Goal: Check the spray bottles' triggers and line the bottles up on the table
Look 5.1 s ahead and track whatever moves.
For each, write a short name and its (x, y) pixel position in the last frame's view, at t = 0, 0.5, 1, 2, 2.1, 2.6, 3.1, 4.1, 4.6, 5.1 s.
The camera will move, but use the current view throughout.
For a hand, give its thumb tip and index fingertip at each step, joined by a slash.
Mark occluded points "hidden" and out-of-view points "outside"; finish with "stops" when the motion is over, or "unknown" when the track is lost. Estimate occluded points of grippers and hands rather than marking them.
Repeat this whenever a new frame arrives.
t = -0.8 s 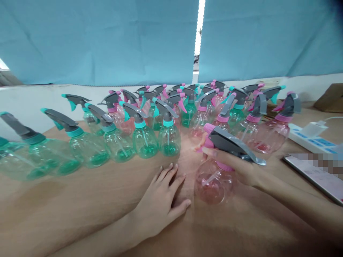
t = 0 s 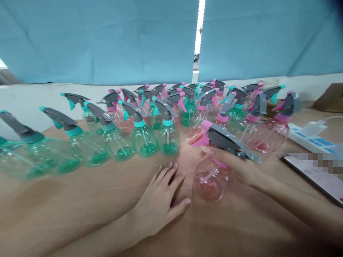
pink spray bottle with grey trigger: (215, 168) (215, 167) (215, 168) (216, 168) (216, 168) (216, 167) (216, 168) (198, 136) (195, 131) (193, 129)
right hand: (205, 148)/(203, 151) (201, 149)/(195, 140) (201, 150)/(194, 133) unknown

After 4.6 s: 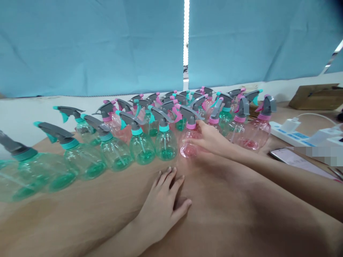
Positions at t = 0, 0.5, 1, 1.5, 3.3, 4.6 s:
darker pink spray bottle with grey trigger: (213, 123) (213, 123) (213, 123) (213, 126) (236, 171) (222, 153)
left hand: (189, 202)/(184, 180) (188, 201)/(184, 179) (187, 200)/(184, 178) (183, 197)/(182, 175) (240, 208)/(217, 162) (202, 194)/(199, 170)
right hand: (185, 140)/(189, 124) (184, 139)/(190, 123) (216, 135)/(216, 133) (208, 125)/(215, 120) (215, 152)/(228, 153) (214, 143)/(215, 145)

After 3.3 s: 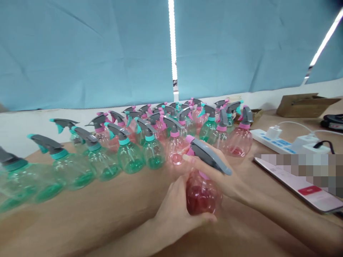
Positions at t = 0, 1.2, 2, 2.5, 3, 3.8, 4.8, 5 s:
darker pink spray bottle with grey trigger: (204, 180) (191, 162) (192, 159) (193, 160) (193, 160) (193, 160) (194, 159) (195, 158)
left hand: (216, 218)/(198, 172) (185, 204)/(184, 180) stops
right hand: (186, 162)/(198, 163) (192, 153)/(192, 155) (188, 147)/(194, 154) (188, 150)/(195, 153) (188, 151)/(195, 152) (189, 150)/(198, 152) (187, 147)/(193, 151) (188, 145)/(199, 151)

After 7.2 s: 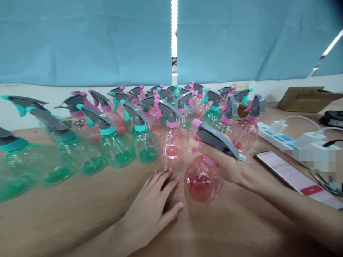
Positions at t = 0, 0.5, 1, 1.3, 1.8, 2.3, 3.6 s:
right hand: (194, 145)/(210, 150) (193, 145)/(205, 148) (190, 146)/(201, 149) (190, 146)/(204, 150) (191, 145)/(210, 151) (194, 145)/(210, 153) (192, 144)/(198, 145)

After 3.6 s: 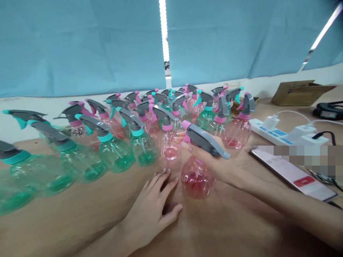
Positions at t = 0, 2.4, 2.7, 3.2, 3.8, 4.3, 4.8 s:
darker pink spray bottle with grey trigger: (200, 166) (209, 166) (214, 167) (210, 153) (197, 133) (192, 129) (193, 128)
left hand: (178, 206)/(178, 181) (179, 200)/(177, 180) (178, 199)/(177, 179) (178, 198)/(178, 178) (184, 192)/(185, 176) stops
right hand: (185, 146)/(191, 146) (193, 154)/(195, 147) (198, 177)/(199, 137) (213, 169)/(213, 147) (198, 144)/(199, 127) (196, 142)/(193, 122) (227, 133)/(224, 130)

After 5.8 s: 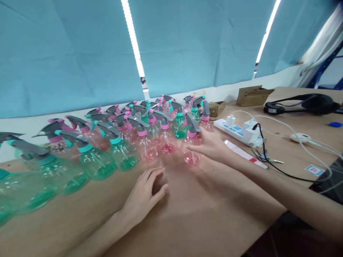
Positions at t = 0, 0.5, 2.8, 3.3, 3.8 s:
pink spray bottle with grey trigger: (192, 143) (164, 185) hidden (156, 167) hidden
left hand: (165, 184)/(165, 172) (172, 206)/(163, 172) unknown
right hand: (187, 145)/(192, 137) (163, 198)/(153, 174) unknown

